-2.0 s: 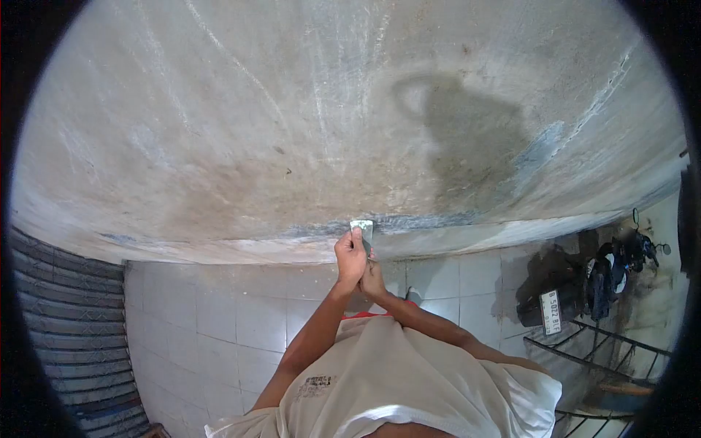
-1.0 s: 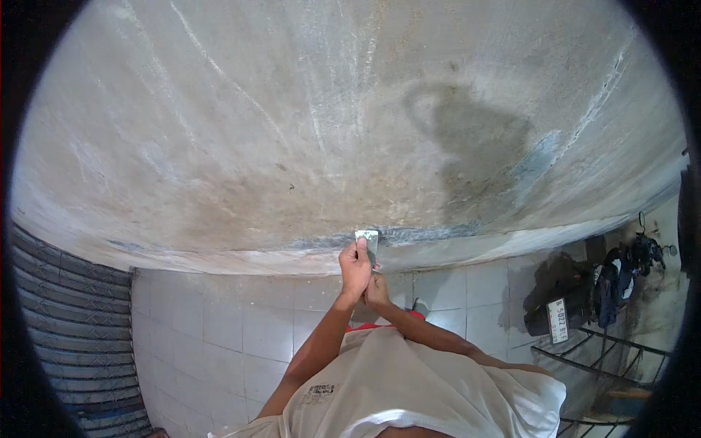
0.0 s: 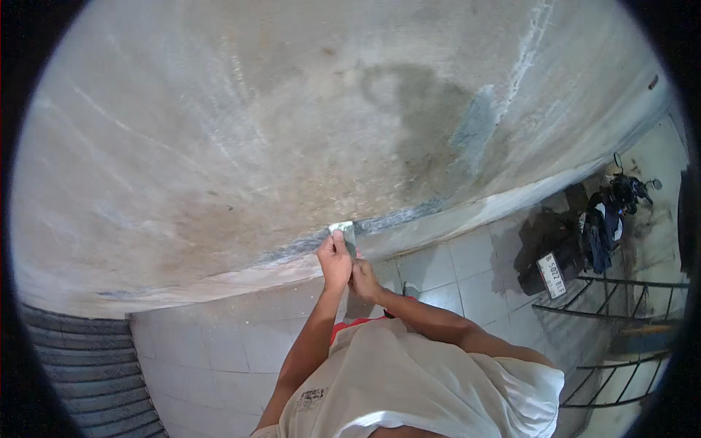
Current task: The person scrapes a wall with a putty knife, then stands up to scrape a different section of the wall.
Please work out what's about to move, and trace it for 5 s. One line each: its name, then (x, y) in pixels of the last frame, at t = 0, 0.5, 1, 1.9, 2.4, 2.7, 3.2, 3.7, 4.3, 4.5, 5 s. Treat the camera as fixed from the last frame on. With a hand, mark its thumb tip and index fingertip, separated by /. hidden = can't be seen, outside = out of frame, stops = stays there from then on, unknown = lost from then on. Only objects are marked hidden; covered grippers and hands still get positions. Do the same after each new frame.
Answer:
metal putty knife with dark handle: (349, 243) (395, 234) (409, 231) (432, 218) (421, 223) (417, 225) (411, 225) (374, 235) (399, 229) (371, 235) (354, 237)
left hand: (335, 226)/(347, 238) (390, 220)/(394, 234) (402, 216)/(412, 226) (414, 210)/(430, 214) (398, 214)/(416, 218) (394, 216)/(414, 221) (388, 217)/(407, 221) (354, 229)/(374, 229) (373, 220)/(393, 223) (351, 228)/(369, 229) (339, 231)/(357, 231)
right hand: (349, 255)/(346, 272) (394, 247)/(390, 264) (410, 241)/(409, 258) (444, 227)/(449, 228) (433, 234)/(436, 234) (431, 237)/(435, 237) (421, 235)/(425, 237) (394, 240)/(403, 242) (413, 240)/(416, 241) (388, 243)/(394, 243) (377, 245)/(384, 244)

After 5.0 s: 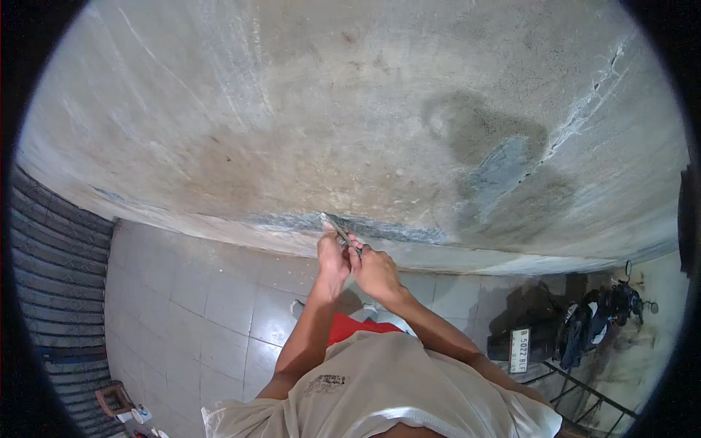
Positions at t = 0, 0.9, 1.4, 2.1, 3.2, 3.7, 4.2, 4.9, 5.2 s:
metal putty knife with dark handle: (342, 234) (308, 231) (317, 232) (307, 232) (270, 230) (275, 232) (278, 233) (256, 227) (255, 227)
left hand: (331, 222)/(348, 230) (290, 217)/(311, 224) (303, 221)/(322, 226) (292, 218)/(312, 225) (261, 221)/(276, 225) (260, 218)/(276, 226) (264, 218)/(280, 226) (247, 217)/(263, 222) (249, 214)/(264, 221)
right hand: (359, 251)/(367, 252) (313, 246)/(327, 251) (325, 250)/(339, 251) (315, 251)/(328, 251) (272, 245)/(286, 248) (275, 247)/(288, 247) (278, 246)/(291, 245) (254, 243)/(268, 241) (257, 242)/(270, 242)

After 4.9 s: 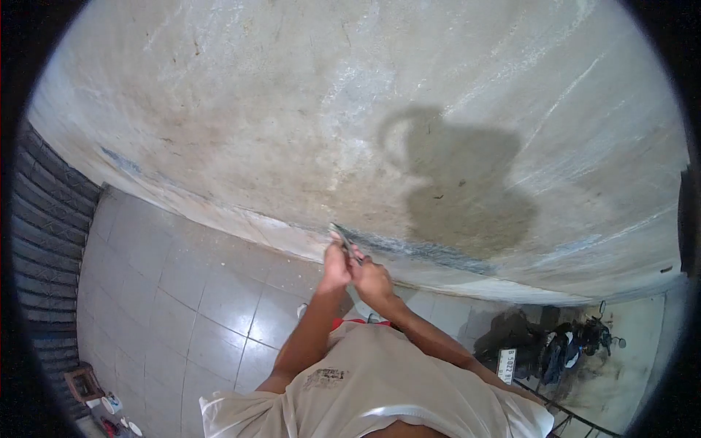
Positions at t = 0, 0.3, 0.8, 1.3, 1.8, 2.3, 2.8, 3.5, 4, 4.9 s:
metal putty knife with dark handle: (347, 244) (347, 244) (338, 243) (355, 251) (333, 243) (434, 316) (426, 340) (453, 360) (481, 295) (481, 280)
left hand: (331, 230)/(348, 238) (340, 229)/(355, 239) (327, 231)/(341, 239) (340, 237)/(355, 247) (327, 235)/(337, 240) (278, 325)/(276, 334) (331, 307)/(325, 301) (374, 348)/(373, 347) (483, 300)/(474, 297) (483, 270)/(483, 282)
right hand: (354, 263)/(364, 262) (353, 262)/(360, 262) (343, 262)/(356, 263) (354, 270)/(361, 268) (338, 260)/(346, 256) (432, 326)/(433, 325) (424, 347)/(430, 348) (454, 366)/(452, 370) (479, 309)/(474, 311) (479, 287)/(475, 285)

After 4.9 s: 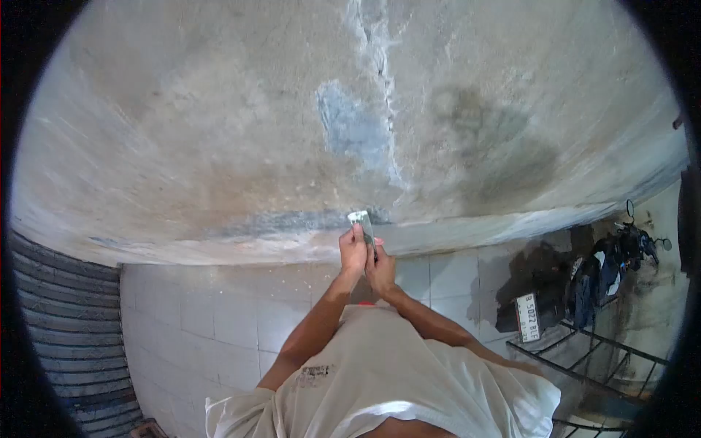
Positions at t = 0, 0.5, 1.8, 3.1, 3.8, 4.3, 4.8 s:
metal putty knife with dark handle: (367, 232) (364, 232) (362, 223) (360, 228) (354, 223) (357, 231) (349, 223)
left hand: (356, 220)/(372, 233) (353, 220)/(369, 234) (350, 209)/(367, 224) (348, 215)/(365, 230) (339, 211)/(356, 224) (344, 218)/(360, 231) (334, 212)/(352, 228)
right hand: (367, 241)/(368, 239) (364, 243)/(367, 240) (362, 237)/(365, 232) (361, 240)/(363, 233) (354, 239)/(359, 231) (357, 243)/(361, 237) (352, 239)/(357, 229)

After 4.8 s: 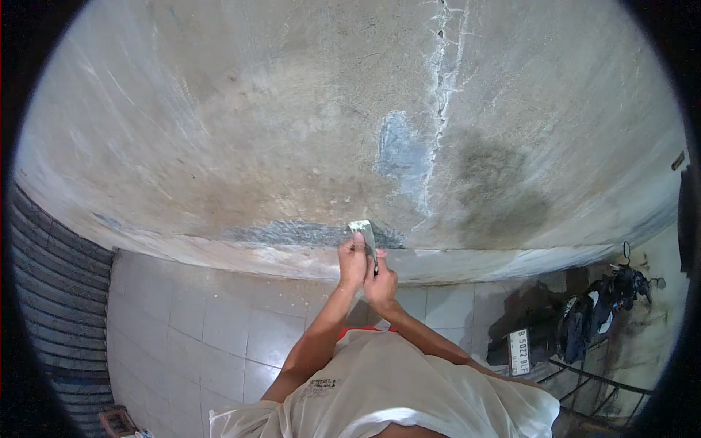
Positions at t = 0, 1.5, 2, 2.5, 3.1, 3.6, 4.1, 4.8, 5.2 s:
metal putty knife with dark handle: (369, 242) (360, 243) (353, 240) (369, 249) (361, 246) (364, 246) (317, 241) (331, 243) (333, 242)
left hand: (358, 230)/(371, 247) (346, 231)/(364, 241) (335, 230)/(356, 237) (353, 237)/(371, 249) (344, 235)/(363, 244) (346, 235)/(365, 244) (303, 231)/(320, 239) (319, 234)/(335, 243) (320, 232)/(340, 241)
right hand: (369, 258)/(374, 249) (365, 259)/(370, 247) (366, 258)/(368, 244) (372, 272)/(374, 252) (370, 270)/(369, 247) (371, 270)/(372, 250) (332, 259)/(336, 245) (344, 266)/(346, 252) (348, 264)/(349, 250)

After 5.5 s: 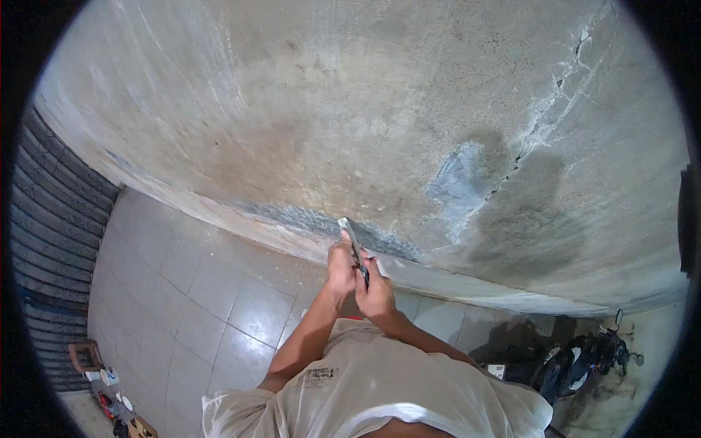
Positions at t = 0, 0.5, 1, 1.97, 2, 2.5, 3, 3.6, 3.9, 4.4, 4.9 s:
metal putty knife with dark handle: (356, 245) (364, 246) (356, 246) (358, 250) (364, 250) (381, 281) (404, 292) (388, 256) stops
left hand: (341, 230)/(359, 244) (353, 233)/(370, 249) (348, 228)/(364, 242) (345, 229)/(363, 245) (350, 231)/(368, 247) (308, 249)/(336, 252) (340, 277)/(347, 277) (385, 246)/(393, 260) (383, 240)/(391, 262) (387, 242)/(392, 263) (389, 239)/(395, 264)
right hand: (359, 271)/(366, 255) (368, 276)/(376, 259) (365, 271)/(372, 258) (360, 273)/(366, 260) (361, 274)/(367, 261) (385, 294)/(392, 290) (398, 312)/(404, 311) (385, 274)/(389, 263) stops

